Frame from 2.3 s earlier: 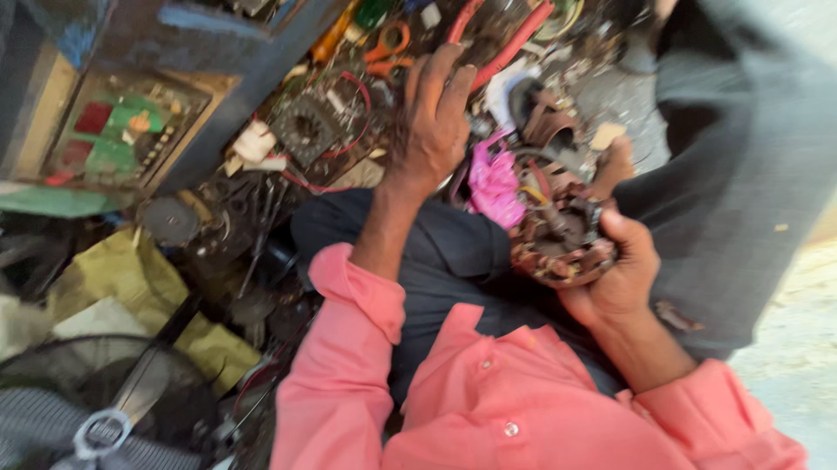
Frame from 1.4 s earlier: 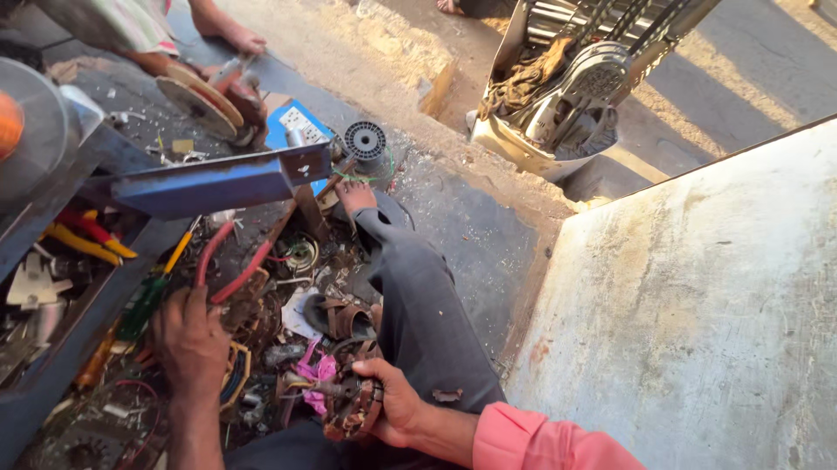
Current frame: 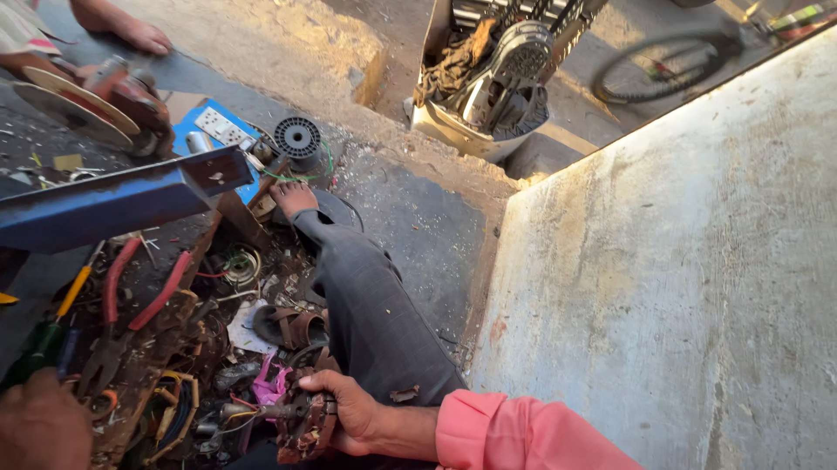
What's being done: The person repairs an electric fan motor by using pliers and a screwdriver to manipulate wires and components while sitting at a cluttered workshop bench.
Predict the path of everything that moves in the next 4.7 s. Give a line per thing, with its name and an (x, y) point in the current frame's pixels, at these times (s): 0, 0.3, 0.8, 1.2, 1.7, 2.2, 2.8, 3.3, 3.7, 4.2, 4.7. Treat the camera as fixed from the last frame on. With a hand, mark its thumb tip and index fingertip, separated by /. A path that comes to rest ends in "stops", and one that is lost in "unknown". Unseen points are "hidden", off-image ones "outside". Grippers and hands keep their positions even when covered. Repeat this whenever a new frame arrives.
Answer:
fan motor stator with copper windings and shaft: (306, 418) (307, 415) (309, 417) (310, 415) (310, 413) (301, 417) (294, 406) (295, 404) (295, 403) (300, 398) (292, 413)
left hand: (70, 390)/(57, 396) (82, 408)/(62, 417) (117, 430)/(111, 434) (116, 447)/(155, 435) (204, 467)/(193, 468) outside outside outside outside outside outside
right hand: (306, 379)/(283, 403) (307, 379)/(285, 396) (307, 382)/(288, 400) (310, 377)/(291, 399) (310, 371)/(289, 396) (314, 371)/(268, 397) (311, 349)/(260, 391) (312, 354)/(251, 378) (310, 352)/(249, 380) (311, 355)/(260, 365) (306, 396)/(266, 380)

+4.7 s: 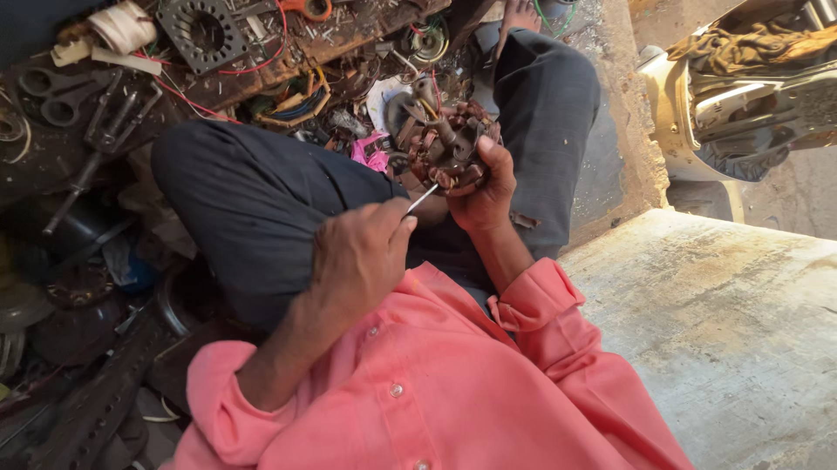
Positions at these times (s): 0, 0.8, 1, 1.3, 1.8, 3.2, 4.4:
fan motor stator with copper windings and shaft: (455, 150) (445, 142) (487, 154) (467, 160) (480, 144) (479, 151) (467, 147)
blue-handled screwdriver: (408, 211) (396, 201) (392, 197) (404, 200) (420, 203) (437, 188) (405, 201)
left hand: (414, 218)/(405, 222) (418, 192)/(412, 199) (378, 225)/(392, 197) (348, 210)/(348, 176) (413, 229)/(409, 198) (421, 213)/(429, 181) (386, 236)/(391, 210)
right hand: (487, 144)/(461, 108) (475, 137)/(451, 123) (548, 141)/(485, 105) (520, 131)/(456, 115) (530, 128)/(484, 103) (506, 170)/(496, 97) (506, 136)/(468, 106)

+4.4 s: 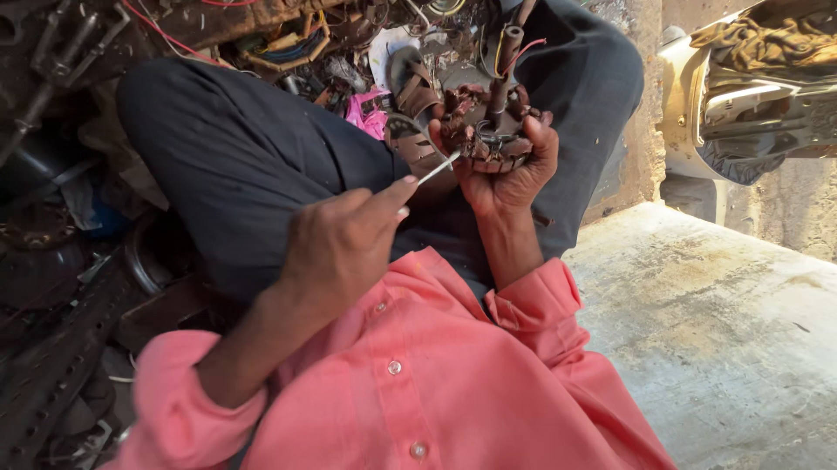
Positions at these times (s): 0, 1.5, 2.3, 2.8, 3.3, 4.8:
fan motor stator with copper windings and shaft: (490, 129) (472, 136) (485, 136) (487, 136) hidden (472, 142)
blue-handled screwdriver: (420, 181) (393, 138) (428, 198) (431, 187) hidden (429, 181)
left hand: (394, 217)/(403, 190) (380, 172)/(378, 151) (408, 235)/(420, 198) (422, 216)/(428, 188) (482, 172)/(472, 175) (413, 206)/(414, 198)
right hand: (535, 123)/(498, 84) (521, 118)/(468, 95) (528, 121)/(491, 86) (517, 140)/(509, 77) (515, 129)/(497, 106) (527, 138)/(494, 98)

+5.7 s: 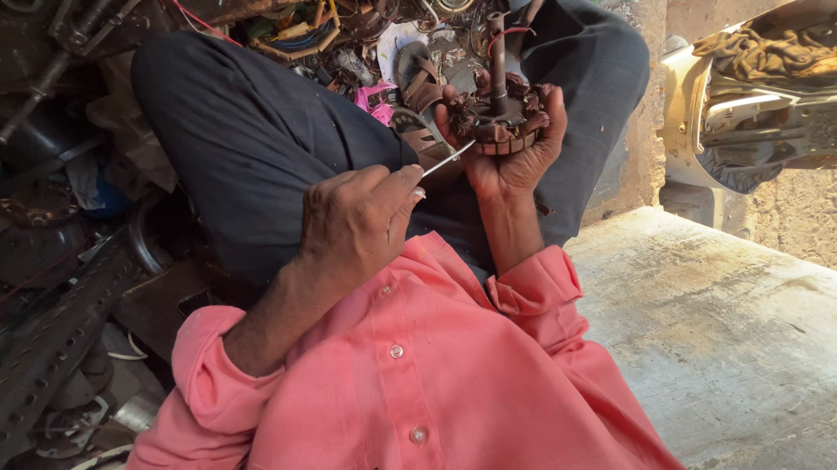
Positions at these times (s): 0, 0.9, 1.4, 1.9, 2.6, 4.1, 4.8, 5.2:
fan motor stator with copper windings and shaft: (498, 117) (491, 120) (490, 115) (463, 124) (484, 124) (486, 128) (480, 122) (474, 116)
blue-handled screwdriver: (426, 174) (445, 147) (423, 104) (412, 104) (424, 171) (446, 189) (441, 156) (422, 174)
left hand: (415, 195)/(414, 171) (426, 187)/(426, 168) (412, 118)/(421, 104) (409, 89)/(407, 71) (405, 192)/(415, 164) (424, 215)/(438, 185) (433, 184)/(429, 175) (479, 154)/(480, 134)
right hand: (563, 93)/(508, 71) (534, 108)/(508, 72) (521, 108)/(515, 79) (493, 119)/(479, 86) (533, 104)/(490, 81) (542, 113)/(490, 75) (505, 120)/(503, 72) (496, 123)/(474, 89)

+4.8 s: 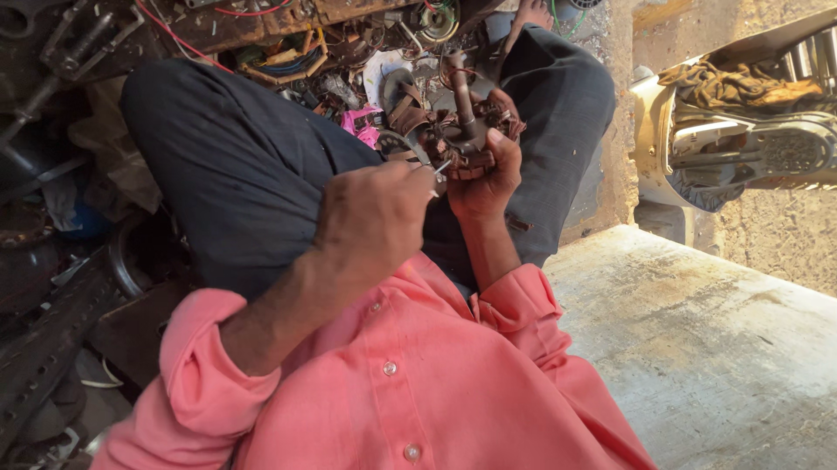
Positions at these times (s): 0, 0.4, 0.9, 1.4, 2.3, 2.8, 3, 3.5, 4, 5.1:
fan motor stator with copper windings and shaft: (472, 138) (467, 132) (457, 144) (470, 145) (480, 140) (469, 141) (466, 144) (476, 142) (468, 146) (446, 133)
blue-handled screwdriver: (437, 170) (419, 186) (394, 209) (411, 199) (430, 169) (410, 140) (393, 121) (420, 181) (432, 183) hidden
left hand: (429, 196)/(425, 188) (473, 168)/(473, 149) (389, 230)/(389, 208) (401, 224)/(402, 195) (420, 197)/(416, 183) (391, 138)/(396, 129) (387, 111)/(385, 109) (399, 207)/(407, 181) (410, 205)/(414, 198) (475, 151)/(472, 147)
right hand: (497, 137)/(494, 92) (487, 140)/(467, 107) (505, 116)/(453, 101) (510, 131)/(480, 101) (513, 144)/(504, 98) (500, 138)/(486, 100) (497, 146)/(478, 103) (518, 123)/(457, 101) (507, 130)/(467, 98) (500, 126)/(466, 106)

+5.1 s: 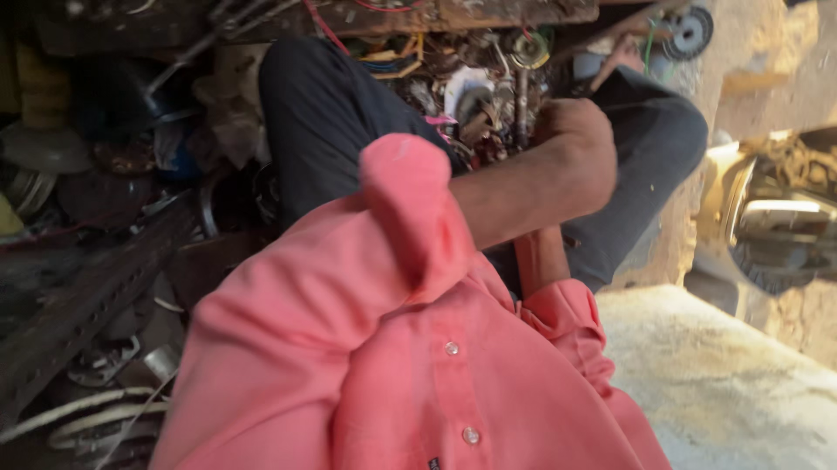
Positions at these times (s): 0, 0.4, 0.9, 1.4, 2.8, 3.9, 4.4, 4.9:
fan motor stator with copper windings and shaft: (513, 146) (550, 148) (549, 155) (557, 157) (534, 144) (527, 158) (527, 152) (538, 147)
left hand: (542, 166)/(539, 162) (492, 203)/(487, 207) (466, 227)/(477, 202) (474, 228)/(487, 193) (490, 145)/(481, 142) (465, 204)/(482, 180) (475, 213)/(480, 191) (473, 215)/(480, 192)
right hand: (568, 147)/(537, 124) (616, 155)/(560, 121) (627, 154)/(559, 99) (616, 160)/(585, 113) (560, 145)/(558, 128) (579, 145)/(544, 118) (575, 144)/(547, 119) (573, 148)/(563, 118)

